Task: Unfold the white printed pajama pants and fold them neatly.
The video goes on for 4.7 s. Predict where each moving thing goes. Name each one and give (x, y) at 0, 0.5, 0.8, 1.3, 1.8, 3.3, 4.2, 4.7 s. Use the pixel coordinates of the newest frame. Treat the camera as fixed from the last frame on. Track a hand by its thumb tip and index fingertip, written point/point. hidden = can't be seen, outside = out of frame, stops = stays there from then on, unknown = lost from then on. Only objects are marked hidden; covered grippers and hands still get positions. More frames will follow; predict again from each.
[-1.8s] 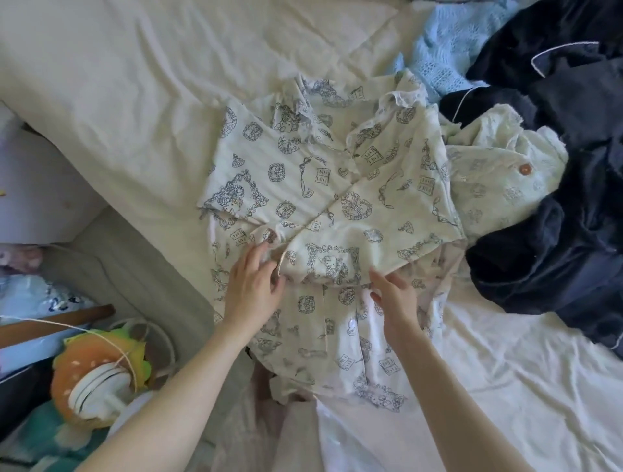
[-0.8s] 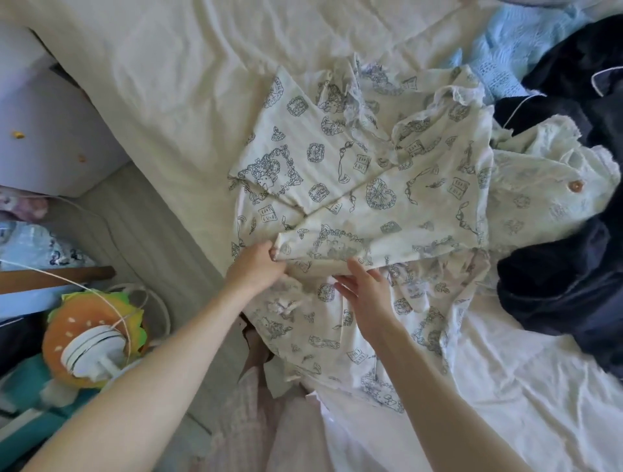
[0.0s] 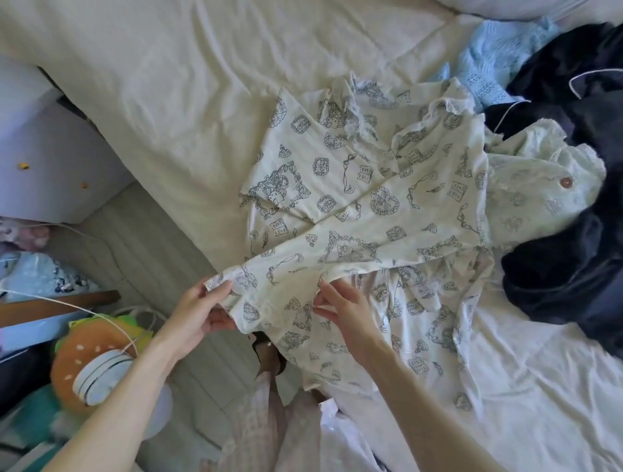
left hand: (236, 286)/(239, 283) (280, 225)/(285, 216) (285, 154)/(275, 132) (262, 102)/(262, 116) (332, 146)/(335, 114) (283, 332)/(275, 331) (267, 359)/(265, 364) (259, 353)/(261, 347)
right hand: (319, 283)/(316, 295) (431, 247)/(423, 253) (489, 142)/(488, 149) (483, 115)/(490, 118) (459, 160)/(473, 135) (489, 383)/(488, 406) (505, 387)/(509, 395) (389, 372)/(383, 381)

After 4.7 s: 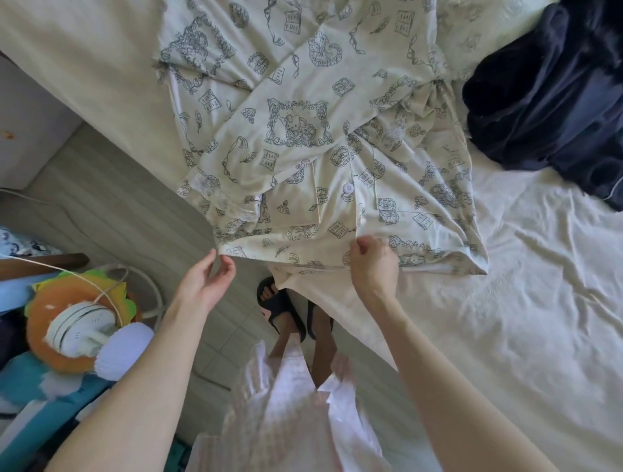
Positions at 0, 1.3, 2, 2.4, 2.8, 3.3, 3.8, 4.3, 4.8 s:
white pajama top with ornate frame print: (313, 117) (314, 118) (328, 135) (342, 79) outside outside (325, 1) (322, 8) outside
left hand: (218, 252)/(220, 247) (223, 250)/(222, 248) (200, 301)/(198, 295) (116, 141)/(124, 138) outside outside (150, 54)/(149, 50) (169, 59)/(173, 67) outside
right hand: (356, 241)/(352, 252) (455, 250)/(454, 251) (495, 287)/(494, 289) (591, 99)/(563, 113) outside outside (435, 58)/(430, 60) (328, 60)/(330, 58) outside

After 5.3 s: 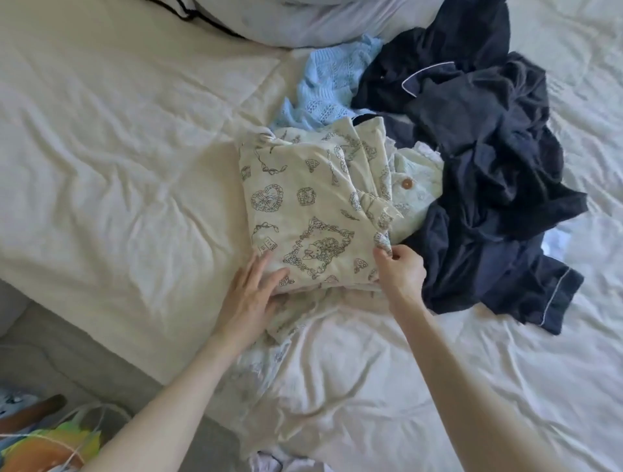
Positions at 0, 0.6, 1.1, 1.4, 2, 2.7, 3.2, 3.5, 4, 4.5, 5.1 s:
white pajama top with ornate frame print: (319, 209) (315, 212) (301, 328) (283, 298) (293, 283) (292, 285) (270, 285) (251, 294) (270, 332) outside outside
left hand: (270, 307)/(282, 274) (243, 296)/(266, 272) (222, 393)/(242, 374) (211, 267)/(217, 257) (278, 294)/(271, 260) (236, 292)/(218, 282) (215, 275)/(206, 266) (197, 285)/(194, 274) (176, 327)/(172, 303) outside outside
right hand: (382, 243)/(377, 261) (357, 271)/(356, 270) (366, 384)/(369, 389) (361, 266)/(353, 278) (303, 290)/(313, 258) (371, 265)/(371, 265) (328, 280)/(332, 282) (301, 289)/(309, 289) (348, 326)/(350, 319) outside unknown

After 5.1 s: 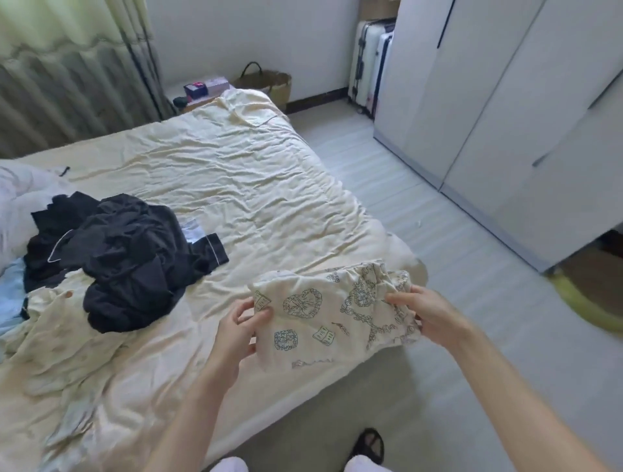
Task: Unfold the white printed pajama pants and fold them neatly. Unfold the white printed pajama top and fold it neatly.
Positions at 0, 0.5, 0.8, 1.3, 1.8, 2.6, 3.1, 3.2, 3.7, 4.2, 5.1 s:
white pajama top with ornate frame print: (331, 313) (444, 280) (461, 244) (454, 200) (413, 183) (318, 194) (298, 220) (299, 221) (299, 216) (277, 199) (277, 199)
left hand: (270, 311)/(266, 301) (437, 244)/(433, 237) (468, 202)/(462, 200) (481, 153)/(474, 151) (468, 139)/(462, 141) (342, 163)/(340, 167) (308, 187)/(303, 193) (309, 188)/(301, 196) (311, 182)/(297, 185) (349, 178)/(333, 185) (544, 288)/(531, 312)
right hand: (382, 298)/(379, 295) (538, 245)/(536, 244) (549, 196)/(549, 194) (531, 132)/(527, 133) (470, 110)/(469, 111) (324, 126)/(324, 128) (285, 164)/(289, 164) (287, 163)/(287, 163) (301, 170)/(287, 171) (334, 148)/(314, 146) (484, 253)/(459, 261)

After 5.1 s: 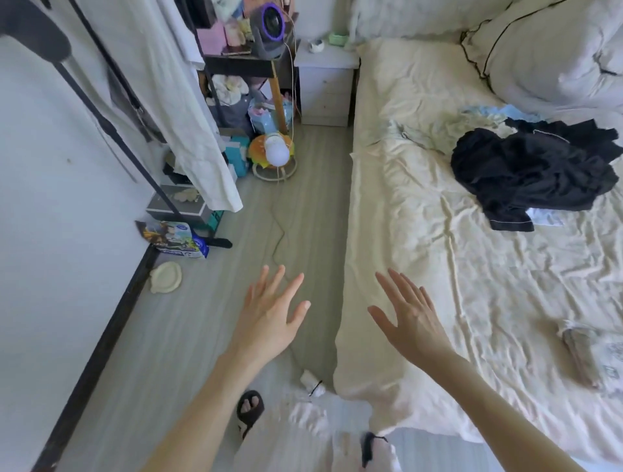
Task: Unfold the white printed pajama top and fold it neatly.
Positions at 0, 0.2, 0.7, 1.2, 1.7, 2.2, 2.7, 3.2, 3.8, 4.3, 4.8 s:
lace-collared pajama top with brown buttons: (453, 131) (453, 131) (453, 131) (453, 131) (453, 131) (453, 131) (458, 141) (469, 136) (453, 61) outside outside
left hand: (306, 296)/(302, 266) (247, 277)/(251, 250) (237, 209)/(243, 186) (301, 105)/(302, 89) (320, 62)/(323, 54) (373, 68)/(379, 64) (428, 94)/(435, 94) (454, 107)/(450, 110) (482, 4)/(485, 2) outside outside
right hand: (371, 305)/(378, 270) (314, 288)/(327, 259) (282, 208)/(302, 189) (348, 109)/(361, 91) (361, 63)/(374, 51) (409, 77)/(423, 74) (473, 111)/(482, 110) (446, 115)/(447, 110) (479, 38)/(483, 30) outside outside

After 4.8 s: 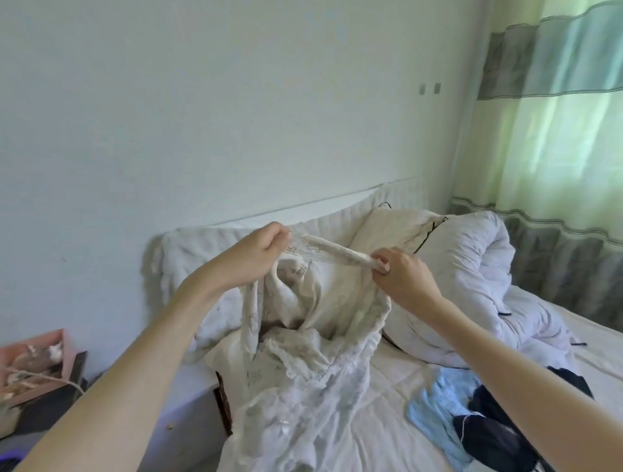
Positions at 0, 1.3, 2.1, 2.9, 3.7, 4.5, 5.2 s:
lace-collared pajama top with brown buttons: (307, 370) (350, 379) (354, 422) (332, 438) (331, 455) outside outside
left hand: (291, 234)/(294, 240) (299, 250)/(300, 255) (280, 336)/(296, 305) (273, 327)/(256, 339) (249, 336)/(257, 318) (283, 350)/(283, 354) (294, 240)/(292, 232)
right hand: (377, 268)/(370, 260) (421, 254)/(434, 260) (407, 298)/(403, 300) (395, 317)/(397, 327) (393, 341)/(379, 307) (449, 355)/(455, 362) (606, 247)/(607, 238)

